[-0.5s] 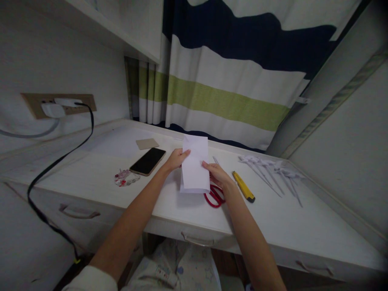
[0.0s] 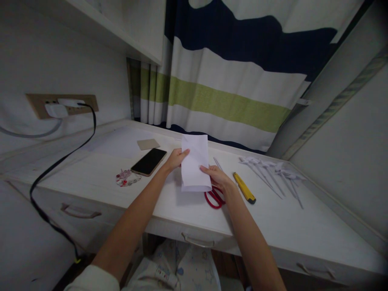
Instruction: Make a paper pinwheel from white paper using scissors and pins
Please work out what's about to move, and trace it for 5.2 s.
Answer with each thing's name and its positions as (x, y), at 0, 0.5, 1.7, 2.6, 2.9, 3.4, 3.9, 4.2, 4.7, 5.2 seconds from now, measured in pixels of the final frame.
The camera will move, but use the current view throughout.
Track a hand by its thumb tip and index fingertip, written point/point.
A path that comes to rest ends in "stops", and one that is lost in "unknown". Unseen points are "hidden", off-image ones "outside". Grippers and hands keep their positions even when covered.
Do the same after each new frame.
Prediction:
white paper sheet: (195, 163) (191, 158) (198, 163) (202, 182) (200, 185) (199, 185) (200, 178) (199, 177) (199, 167) (197, 164)
left hand: (190, 152)/(191, 152) (185, 149)/(186, 148) (193, 152)/(194, 151) (203, 165)/(205, 166) (202, 168)/(204, 171) (202, 169)/(203, 171) (200, 163)/(202, 164) (199, 161)/(201, 162) (194, 155)/(197, 155) (191, 153)/(193, 154)
right hand: (200, 168)/(197, 170) (201, 168)/(197, 168) (203, 169)/(199, 172) (212, 161)/(208, 165) (215, 160)/(211, 165) (218, 159)/(215, 162) (209, 164)/(206, 167) (207, 167)/(204, 169) stops

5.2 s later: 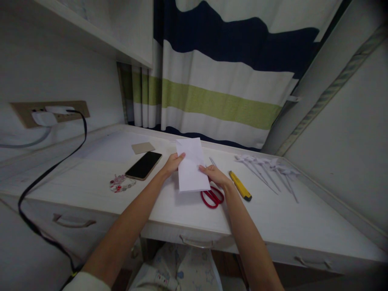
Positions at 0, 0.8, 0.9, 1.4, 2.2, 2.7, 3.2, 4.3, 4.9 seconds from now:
white paper sheet: (192, 165) (191, 164) (189, 162) (187, 160) (184, 157) (182, 155) (188, 159) (193, 163) (192, 178)
left hand: (186, 155)/(188, 155) (184, 154)/(186, 154) (183, 153)/(184, 153) (179, 151)/(180, 151) (174, 149)/(175, 149) (172, 150)/(173, 149) (178, 152)/(180, 151) (186, 152)/(193, 156) (192, 162)/(195, 162)
right hand: (200, 169)/(196, 171) (196, 168)/(192, 170) (196, 169)/(193, 171) (197, 172)/(194, 177) (199, 171)/(196, 174) (203, 165)/(200, 167) (203, 163)/(202, 156) (202, 162)/(200, 160) (200, 165)/(198, 163)

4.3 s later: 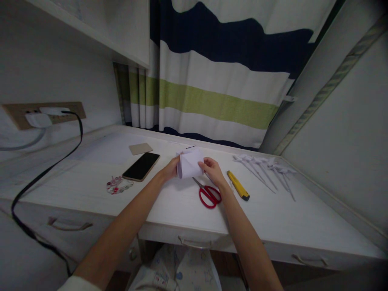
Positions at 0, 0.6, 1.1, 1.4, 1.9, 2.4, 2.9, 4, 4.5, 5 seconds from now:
white paper sheet: (191, 163) (190, 178) (191, 178) (192, 179) (192, 179) (192, 179) (192, 176) (191, 173) (189, 168) (186, 165)
left hand: (184, 153)/(190, 156) (190, 162)/(192, 163) (193, 163)/(195, 163) (193, 163)/(195, 163) (193, 163)/(194, 161) (193, 163)/(194, 162) (192, 161)/(193, 160) (187, 158)/(188, 157) (182, 155)/(184, 154) unknown

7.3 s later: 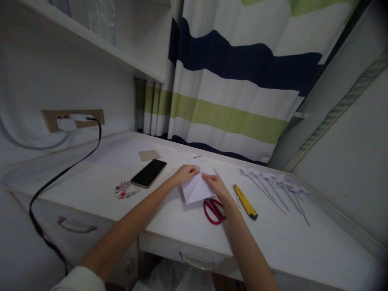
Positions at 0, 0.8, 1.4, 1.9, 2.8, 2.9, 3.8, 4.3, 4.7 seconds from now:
white paper sheet: (196, 188) (195, 181) (193, 178) (192, 177) (200, 170) (199, 165) (193, 162) (201, 171) (200, 174)
left hand: (198, 171)/(199, 169) (188, 169)/(189, 167) (187, 166)/(188, 165) (184, 163)/(185, 162) (191, 168)/(192, 162) (192, 168)/(193, 162) (187, 159)/(188, 154) (198, 172)/(201, 168) (199, 173)/(200, 170)
right hand: (202, 178)/(200, 179) (207, 174)/(205, 175) (207, 173)/(205, 173) (209, 171)/(206, 169) (211, 170)/(208, 169) (209, 170)/(206, 169) (204, 171)/(207, 161) (203, 173)/(203, 169) (201, 173)/(203, 171)

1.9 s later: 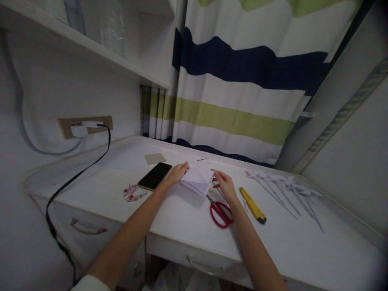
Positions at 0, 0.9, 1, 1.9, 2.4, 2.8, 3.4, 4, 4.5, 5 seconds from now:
white paper sheet: (198, 179) (205, 172) (204, 168) (198, 164) (206, 173) (206, 176) (205, 176) (204, 173) (195, 168) (202, 175)
left hand: (189, 166)/(190, 164) (197, 170)/(197, 164) (197, 170)/(198, 164) (192, 161)/(193, 156) (204, 174)/(206, 170) (204, 176)/(206, 172) (204, 174)/(205, 171) (200, 170)/(204, 169) (185, 159)/(189, 158) (197, 168)/(200, 166)
right hand: (214, 173)/(212, 171) (217, 172)/(213, 171) (215, 172)/(212, 172) (210, 173)/(212, 163) (209, 175)/(208, 171) (206, 175)/(208, 173) (207, 174)/(208, 172) (210, 173)/(211, 171) (226, 172)/(229, 170) (204, 176)/(208, 168)

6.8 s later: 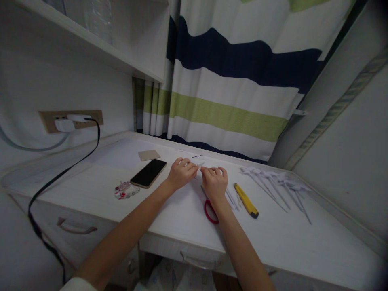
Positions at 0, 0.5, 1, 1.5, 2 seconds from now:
left hand: (197, 170)/(199, 169) (197, 170)/(198, 169) (192, 167)/(191, 164) (182, 158)/(179, 156) (204, 174)/(207, 170)
right hand: (201, 172)/(203, 168) (202, 172)/(203, 168) (207, 170)/(209, 167) (215, 168)/(216, 166) (209, 169)/(210, 166)

